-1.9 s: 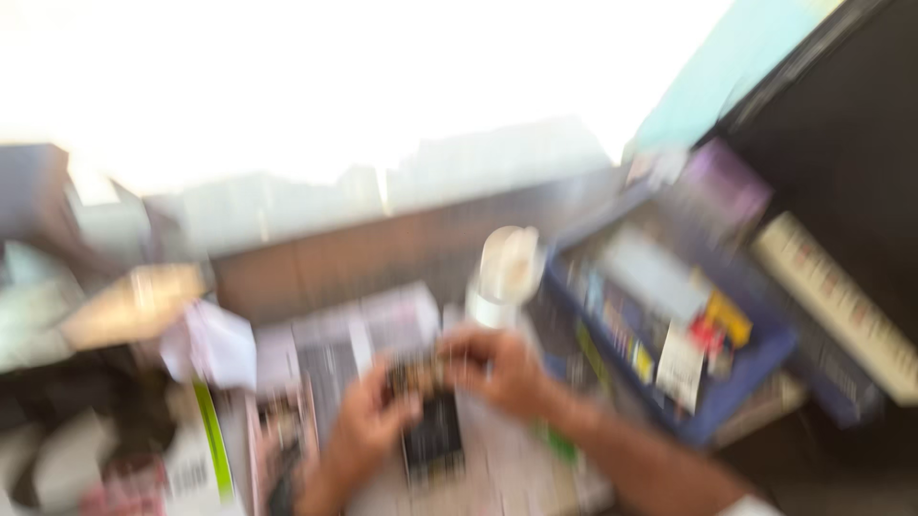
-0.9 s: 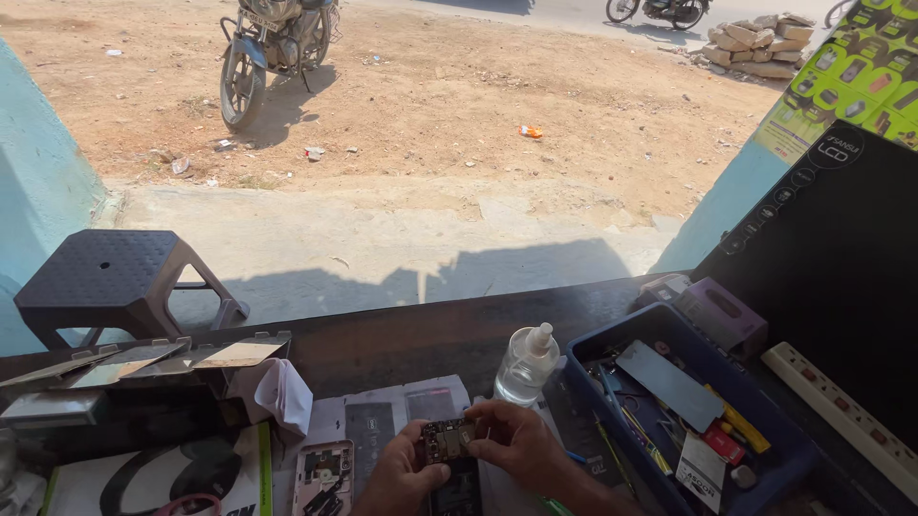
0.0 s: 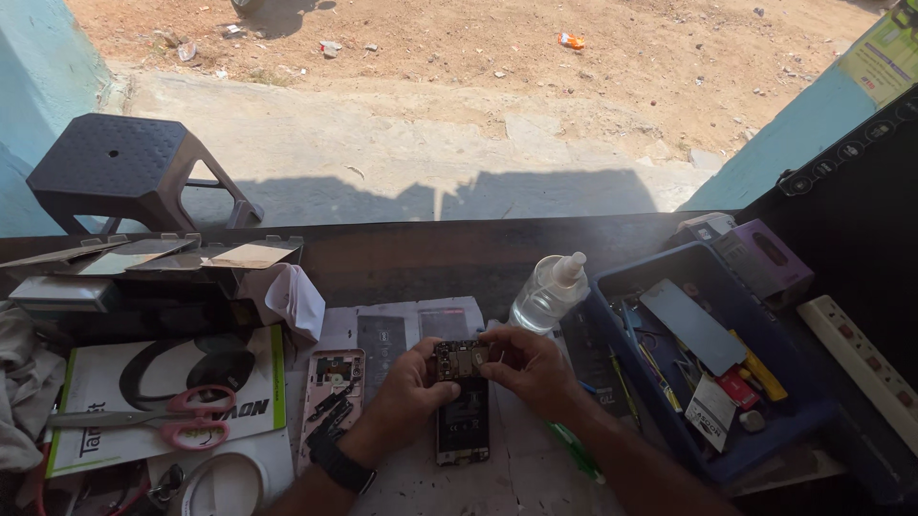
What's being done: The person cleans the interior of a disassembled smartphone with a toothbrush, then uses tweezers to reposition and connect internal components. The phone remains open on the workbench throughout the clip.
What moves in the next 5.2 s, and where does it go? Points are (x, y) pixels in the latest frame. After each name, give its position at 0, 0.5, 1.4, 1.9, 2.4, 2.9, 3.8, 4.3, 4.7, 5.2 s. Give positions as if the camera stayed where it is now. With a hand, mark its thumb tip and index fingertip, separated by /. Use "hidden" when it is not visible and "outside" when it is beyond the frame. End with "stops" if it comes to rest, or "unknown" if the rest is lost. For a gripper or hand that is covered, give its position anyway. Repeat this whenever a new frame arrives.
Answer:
phone motherboard with metal shields: (460, 360) (463, 370) (465, 376) (465, 373) (461, 372) (464, 371) (469, 388) stops
left hand: (457, 389)/(462, 359) (458, 400)/(462, 362) (449, 413)/(457, 358) (449, 413)/(459, 352) (449, 409)/(458, 353) (453, 410)/(460, 350) (455, 420)/(467, 370) (452, 394)/(470, 382) (449, 385)/(467, 385) (451, 387)/(467, 389)
right hand: (485, 371)/(482, 339) (486, 383)/(482, 347) (499, 401)/(490, 353) (502, 391)/(493, 350) (500, 388)/(492, 353) (499, 378)/(495, 354) (503, 383)/(493, 359) (496, 386)/(491, 367) (497, 387)/(491, 367) (494, 386)/(490, 375)

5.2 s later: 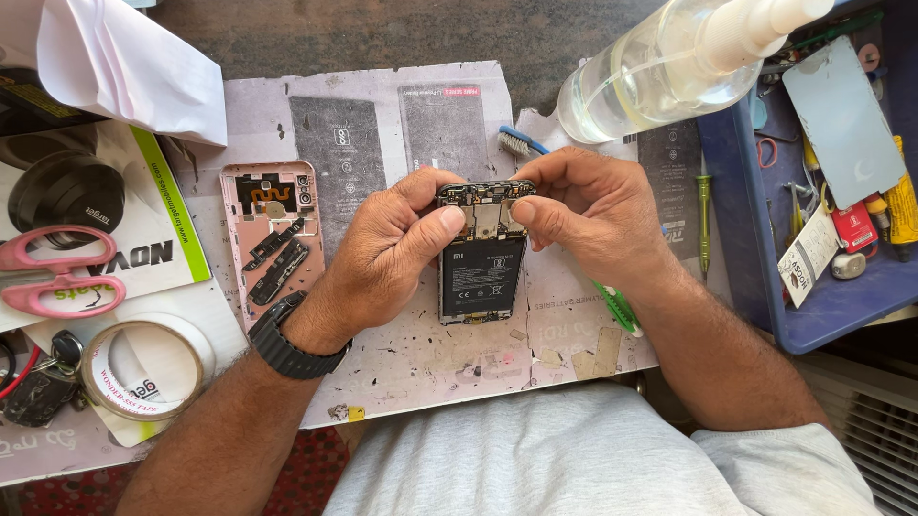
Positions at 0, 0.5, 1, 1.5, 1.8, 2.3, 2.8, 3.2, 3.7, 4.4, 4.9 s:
opened smartphone with black battery: (482, 255) (481, 256) (483, 262) (483, 266) (481, 269) (480, 278) (477, 287) (477, 288) (474, 291) (479, 241) (479, 253)
phone motherboard with metal shields: (485, 212) (484, 213) (487, 221) (491, 228) (488, 230) (485, 238) (479, 252) (478, 253) (476, 256) (481, 191) (479, 206)
left hand: (456, 217)/(479, 213) (454, 214)/(476, 215) (459, 225)/(481, 217) (465, 225)/(487, 207) (472, 232)/(478, 209) (480, 242)/(483, 223) (460, 240)/(471, 213) (459, 240)/(455, 191) (457, 238)/(462, 190) (471, 229)/(480, 154) (477, 243)/(482, 170)
right hand: (523, 213)/(516, 188) (520, 215)/(514, 191) (533, 208)/(517, 198) (531, 217)/(520, 210) (517, 245)/(513, 208) (512, 251)/(508, 214) (508, 264)/(502, 226) (506, 266)/(500, 230) (502, 267)/(497, 230) (509, 202)/(519, 146) (506, 222)/(518, 169)

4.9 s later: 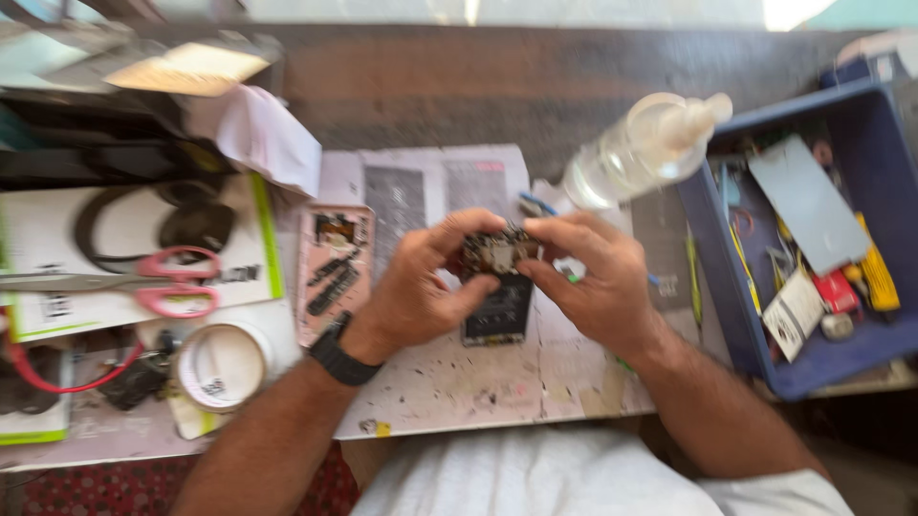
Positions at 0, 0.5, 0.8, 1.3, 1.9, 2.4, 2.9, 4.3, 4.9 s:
opened smartphone with black battery: (498, 291) (496, 296) (497, 297) (496, 305) (491, 311) (492, 312) (489, 313) (491, 318) (491, 322)
phone motherboard with metal shields: (499, 252) (498, 264) (499, 264) (496, 273) (492, 271) (493, 275) (489, 280) (489, 290) (490, 296)
left hand: (496, 283)/(502, 223) (496, 291)/(497, 235) (495, 292)/(498, 241) (492, 300)/(495, 247) (491, 294)/(486, 256) (480, 265)/(478, 236) (476, 266)/(472, 229) (467, 297)/(484, 275) (473, 303)/(488, 287)
right hand: (521, 269)/(530, 224) (517, 275)/(528, 233) (517, 276)/(528, 237) (516, 284)/(524, 245) (512, 283)/(517, 247) (512, 288)/(519, 253) (509, 299)/(528, 244) (512, 306)/(524, 273) (512, 315)/(524, 282)

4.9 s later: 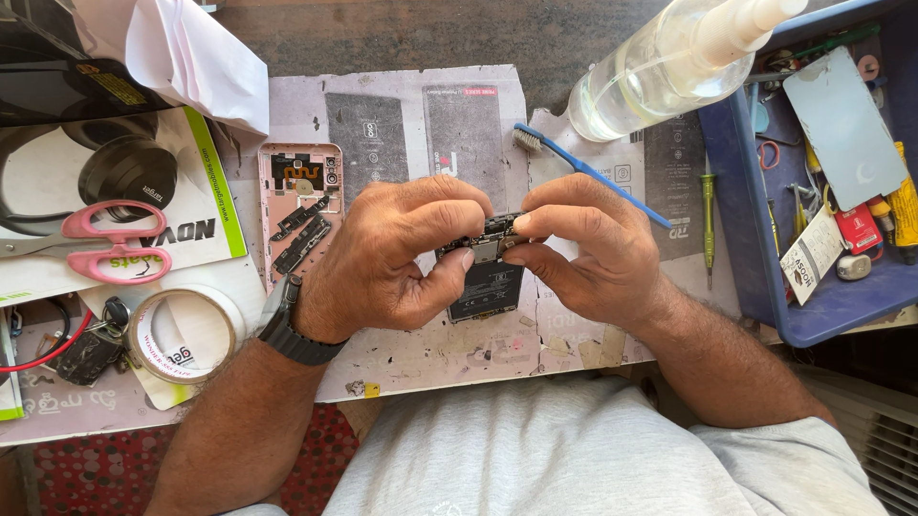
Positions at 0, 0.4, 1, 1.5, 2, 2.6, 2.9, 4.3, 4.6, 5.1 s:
opened smartphone with black battery: (483, 271) (485, 271) (482, 272) (483, 271) (482, 271) (484, 274) (485, 275) (495, 249) (494, 252) (484, 249)
phone motherboard with metal shields: (482, 241) (483, 241) (481, 242) (480, 242) (479, 240) (485, 243) (486, 243) (504, 201) (500, 200) (490, 195)
left hand: (463, 250)/(479, 230) (468, 243)/(472, 237) (469, 238)/(468, 233) (466, 238)/(469, 223) (465, 225)/(468, 207) (472, 229)/(469, 205) (472, 234)/(470, 204) (482, 263)/(500, 196) (478, 263)/(498, 197) (469, 257)/(491, 187)
right hand: (507, 261)/(522, 223) (506, 260)/(520, 225) (504, 259)/(519, 221) (503, 260)/(516, 220) (503, 259)/(519, 218) (518, 249)/(511, 220) (517, 247)/(512, 227) (545, 203)/(536, 185) (555, 208)/(532, 182) (559, 205)/(535, 175)

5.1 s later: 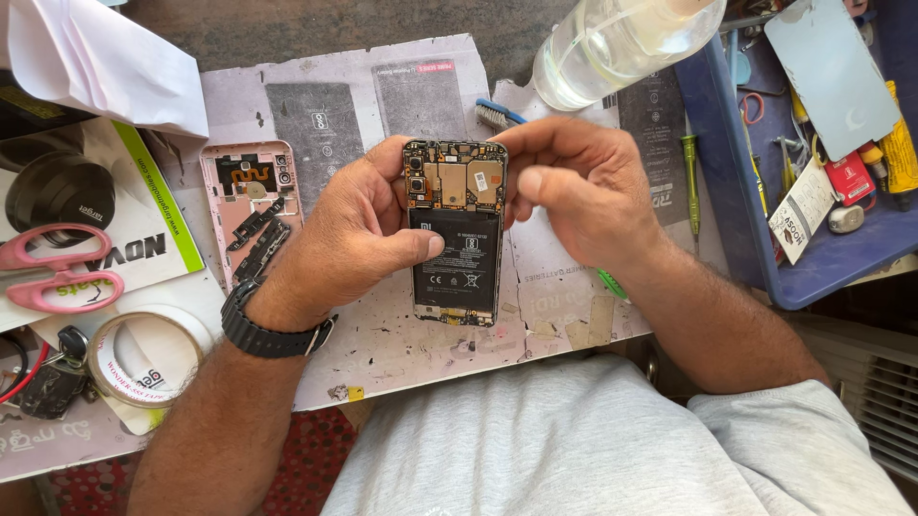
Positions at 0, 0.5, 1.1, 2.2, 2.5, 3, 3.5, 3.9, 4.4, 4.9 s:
opened smartphone with black battery: (455, 235) (453, 222) (456, 208) (458, 202) (463, 205) (464, 214) (467, 225) (464, 241) stops
phone motherboard with metal shields: (455, 176) (454, 166) (452, 156) (456, 152) (462, 156) (465, 164) (473, 173) (466, 188) stops
left hand: (438, 246)/(456, 168) (442, 235)/(449, 167) (448, 221)/(444, 154) (449, 213)/(447, 150) (451, 218)/(456, 150) (452, 219)/(454, 131) (455, 232)/(465, 117) (466, 202)/(464, 162) (467, 207)/(463, 159) (456, 194)/(445, 172)
right hand: (530, 180)/(502, 149) (551, 179)/(553, 148) (500, 207)/(509, 171) (506, 197)/(520, 153) (514, 182)/(514, 112) (505, 191)/(508, 142) (509, 181)/(520, 159) (506, 186)/(513, 167) (504, 186)/(529, 150) (498, 192)/(521, 160)

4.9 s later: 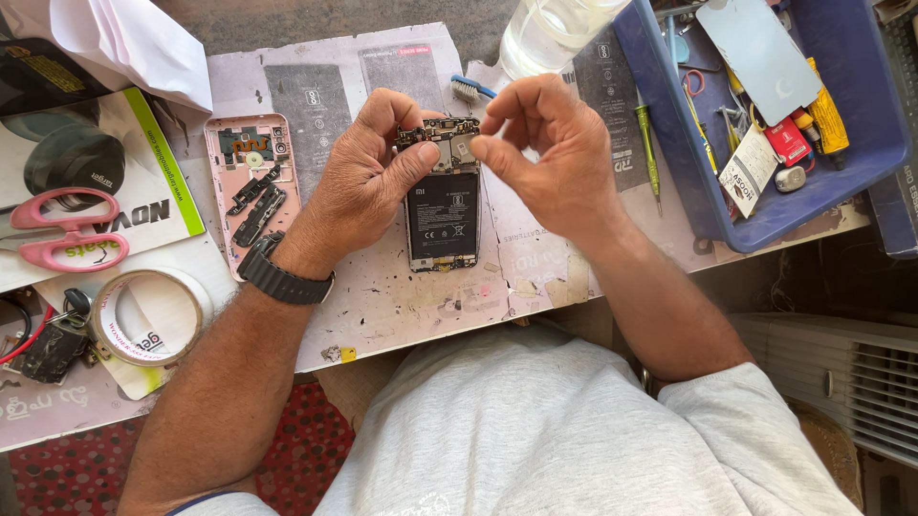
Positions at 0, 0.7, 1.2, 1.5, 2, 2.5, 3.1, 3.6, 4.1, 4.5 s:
phone motherboard with metal shields: (438, 148) (440, 146) (443, 147) (443, 150) (448, 152) (451, 157) (452, 162) (453, 157) (458, 161) (458, 163)
left hand: (436, 152)/(425, 135) (435, 151)/(428, 134) (441, 156)/(431, 130) (440, 159)/(433, 133) (418, 145)/(426, 109) (416, 185)/(438, 105) (438, 177)/(437, 138) (444, 176)/(445, 148) (450, 179)/(456, 152) (448, 184)/(454, 156)
right hand: (473, 149)/(491, 117) (489, 191)/(500, 144) (493, 172)/(486, 106) (484, 158)/(482, 126) (480, 152)/(484, 134) (488, 157)/(491, 137) (486, 169)/(497, 146) (507, 156)/(470, 124) (527, 158)/(473, 151) (526, 158)/(482, 157)

